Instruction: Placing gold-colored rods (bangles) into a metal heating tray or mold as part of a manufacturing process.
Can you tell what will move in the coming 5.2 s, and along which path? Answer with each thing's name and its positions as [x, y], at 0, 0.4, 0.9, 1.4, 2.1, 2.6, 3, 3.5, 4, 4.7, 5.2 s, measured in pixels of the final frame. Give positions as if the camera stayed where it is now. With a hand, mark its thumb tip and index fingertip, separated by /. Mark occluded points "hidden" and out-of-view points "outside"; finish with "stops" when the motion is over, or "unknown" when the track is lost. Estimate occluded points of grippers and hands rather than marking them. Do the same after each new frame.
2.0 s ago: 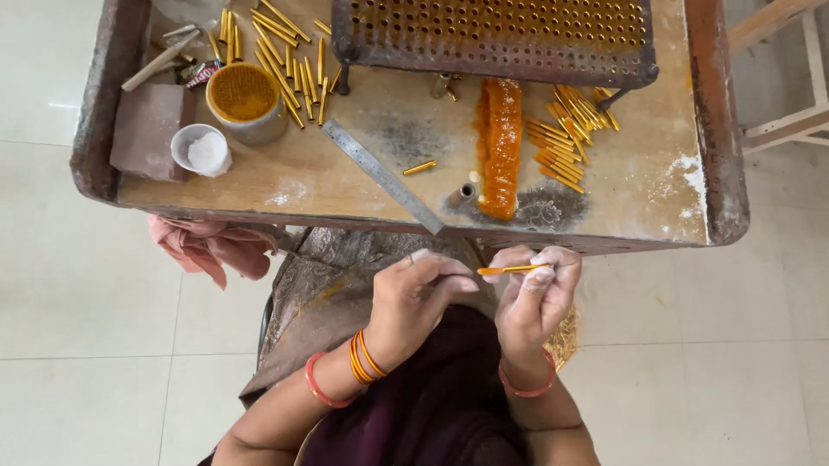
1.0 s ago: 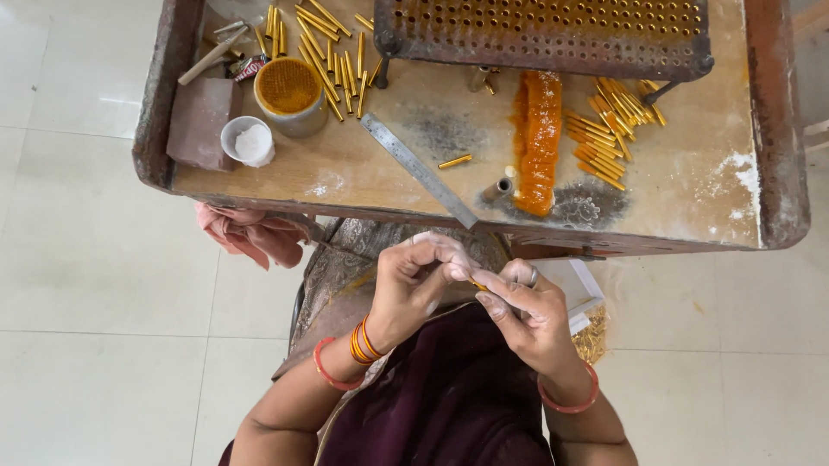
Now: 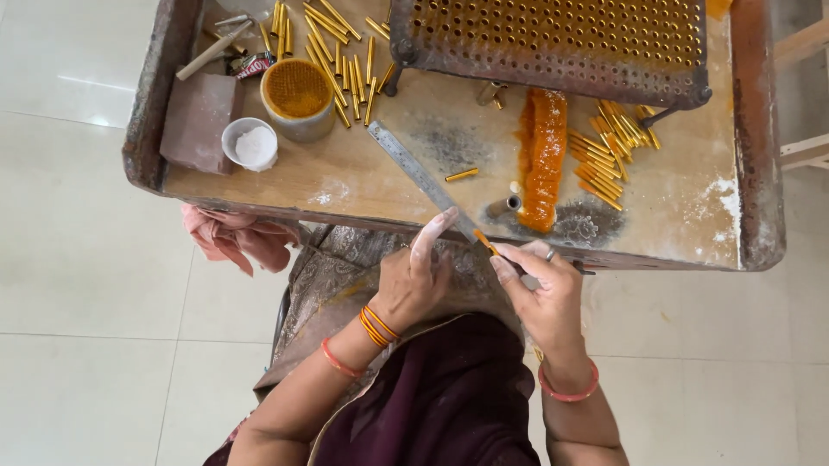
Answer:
gold tube with orange tip: [487, 243] [478, 241] [478, 241] [495, 274] [577, 229] hidden hidden hidden hidden hidden hidden
gold tube: [461, 175] [461, 175] [461, 175] [461, 175] [461, 175] [492, 196] [530, 262] [515, 263] [505, 251] [482, 258] [492, 263]
left hand: [446, 252]/[436, 217] [448, 251]/[438, 215] [450, 250]/[441, 216] [477, 260]/[477, 255] [457, 191]/[462, 178] [482, 201]/[494, 187] [523, 267]/[536, 219] [506, 272]/[524, 243] [500, 271]/[505, 266] [471, 261]/[469, 242] [483, 264]/[486, 254]
right hand: [495, 261]/[498, 242] [487, 262]/[487, 240] [486, 260]/[487, 241] [494, 286]/[498, 264] [590, 240]/[597, 227] [564, 194]/[567, 177] [560, 190]/[568, 179] [572, 190]/[581, 182] [523, 290]/[522, 282] [535, 268]/[530, 266] [519, 264]/[520, 256]

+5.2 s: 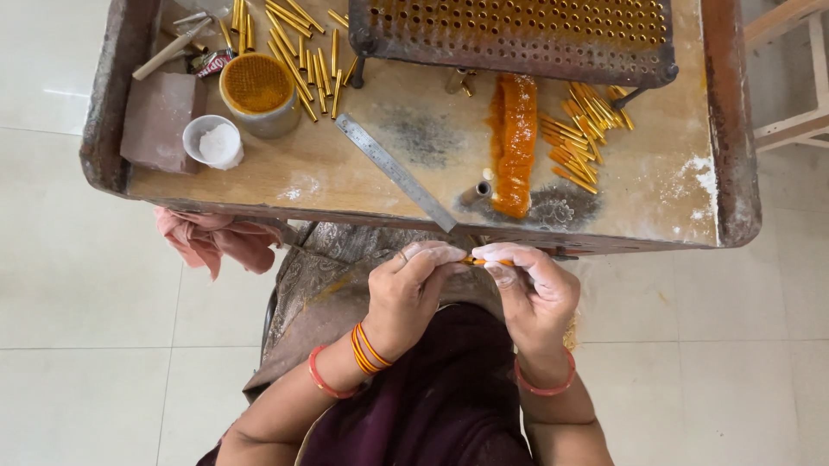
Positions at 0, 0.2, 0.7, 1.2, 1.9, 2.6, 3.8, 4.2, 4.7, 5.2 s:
gold tube: [464, 260] [465, 261] [488, 239] [502, 262] [471, 263] [484, 277] [477, 264] [502, 245] [514, 235] [517, 222]
left hand: [454, 262]/[456, 252] [454, 262]/[459, 252] [452, 267]/[449, 236] [491, 281]/[486, 260] [465, 259]/[474, 263] [482, 285]/[487, 273] [459, 269]/[463, 258] [471, 278]/[470, 259] [473, 278]/[463, 243] [492, 331]/[486, 321]
right hand: [490, 261]/[491, 253] [477, 262]/[485, 253] [487, 236]/[497, 229] [513, 257]/[512, 252] [479, 292]/[500, 274] [497, 265]/[497, 266] [514, 253]/[517, 246] [507, 244]/[515, 240] [520, 228]/[526, 222] [526, 225]/[538, 214]

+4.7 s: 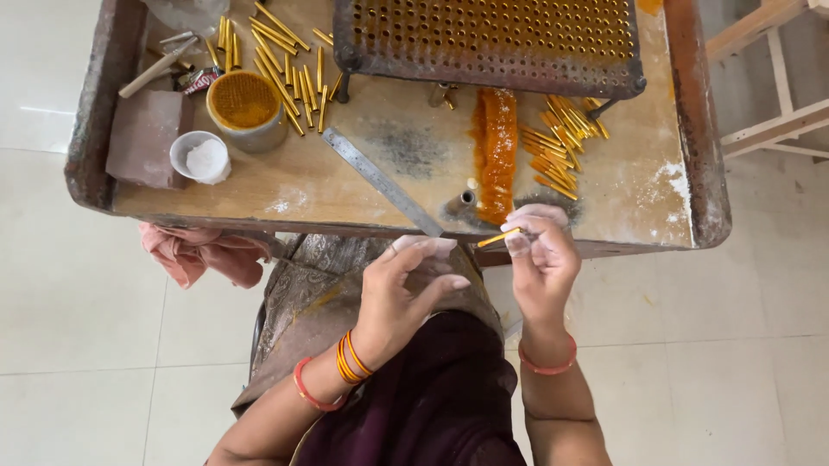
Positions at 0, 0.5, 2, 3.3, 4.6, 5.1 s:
gold tube: [500, 237] [502, 224] [490, 205] hidden [456, 272] [456, 287]
left hand: [461, 279]/[451, 245] [482, 332]/[476, 322] [408, 187]/[407, 159] [445, 256]/[456, 257] [457, 285]/[465, 276] [445, 280]/[444, 274]
right hand: [505, 231]/[510, 225] [510, 227]/[521, 216] [472, 217]/[486, 196] [475, 206]/[486, 186] [476, 291]/[486, 283] [456, 299]/[455, 276]

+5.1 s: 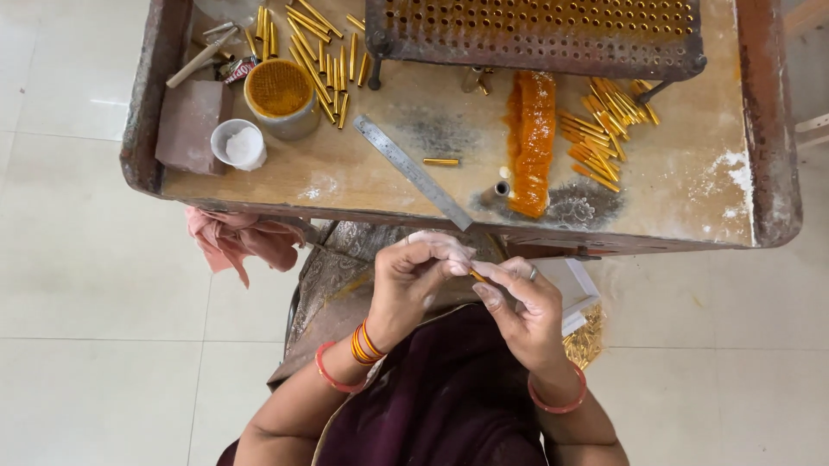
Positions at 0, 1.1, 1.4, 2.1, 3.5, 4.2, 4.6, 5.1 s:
gold tube: [477, 276] [474, 235] [465, 230] [466, 231] [604, 191] hidden hidden hidden
gold tube: [442, 162] [442, 162] [442, 162] [442, 162] [457, 159] [527, 257] [529, 253] [492, 218]
left hand: [465, 269]/[463, 262] [440, 245]/[424, 204] [440, 243]/[422, 204] [445, 242]/[425, 200] [444, 173]/[447, 159] [516, 261]/[530, 224] [520, 261]/[532, 209] [485, 259]/[490, 226]
right hand: [477, 288]/[476, 264] [483, 252]/[483, 235] [473, 248]/[474, 227] [478, 251]/[476, 229] [607, 195]/[612, 182] [546, 183]/[548, 172] [545, 181]/[553, 170] [516, 262]/[520, 257]

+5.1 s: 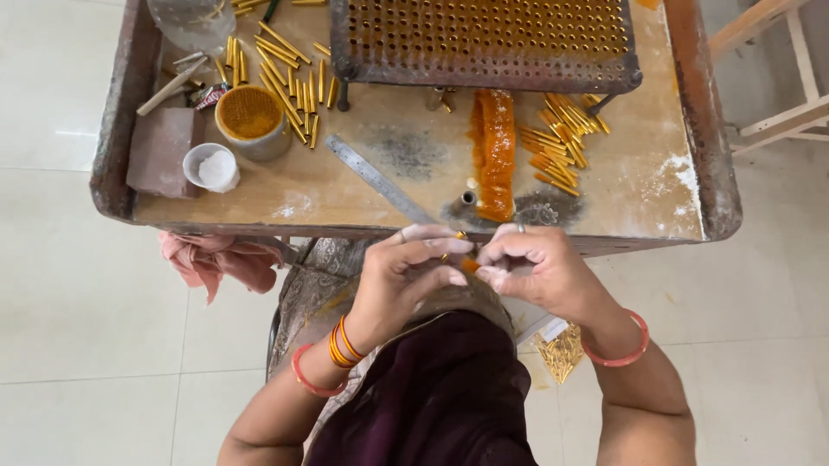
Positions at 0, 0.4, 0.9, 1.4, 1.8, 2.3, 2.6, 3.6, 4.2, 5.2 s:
gold tube: [457, 237] [454, 260] [450, 275] [455, 276] [458, 274] [453, 270] [467, 255] [498, 279] [467, 284] [471, 288]
small piece of orange wax: [470, 265] [461, 283] [486, 276] [481, 274] [476, 275] hidden hidden hidden hidden hidden
left hand: [454, 275]/[457, 243] [443, 269]/[452, 269] [438, 276]/[433, 260] [443, 280]/[443, 269] [444, 279]/[444, 269] [440, 274]/[436, 264] [440, 280]/[433, 261] [470, 301]/[457, 269] [466, 295]/[477, 287] [471, 296]/[475, 288]
right hand: [484, 277]/[487, 271] [454, 312]/[470, 263] [487, 275]/[486, 272] [481, 272]/[482, 266] [471, 272]/[475, 267] [453, 279]/[454, 257] [467, 256]/[471, 246] [508, 276]/[506, 275] [477, 311]/[487, 306] [479, 277]/[482, 277]

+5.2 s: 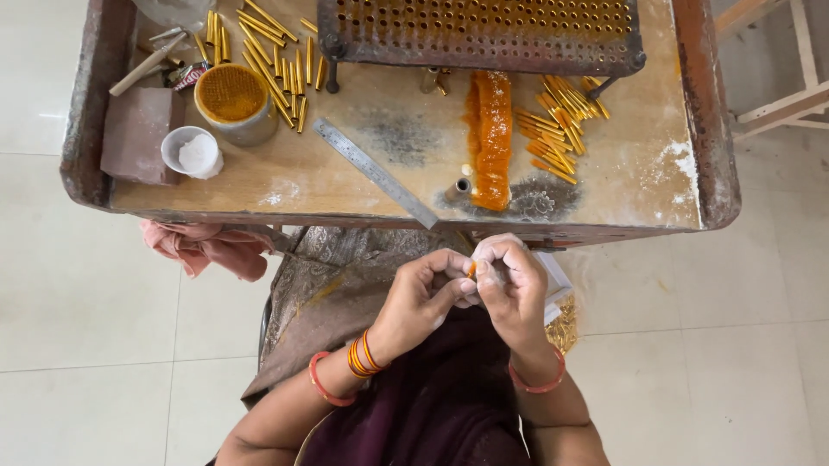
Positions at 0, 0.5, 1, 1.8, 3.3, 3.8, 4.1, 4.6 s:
gold tube: [470, 273] [464, 282] [459, 260] [459, 259] [463, 262] [539, 220] [537, 210] [512, 250]
left hand: [471, 282]/[475, 273] [466, 280]/[477, 265] [453, 271]/[462, 258] [456, 270]/[464, 262] [452, 268]/[455, 257] [484, 278]/[482, 230] [489, 265]/[482, 212] [495, 277]/[498, 262]
right hand: [480, 262]/[483, 262] [482, 258]/[480, 260] [496, 206]/[495, 203] [472, 261]/[472, 258] [488, 262]/[491, 246] [553, 213]/[565, 209] [527, 212]/[535, 203] [528, 240]/[524, 237]

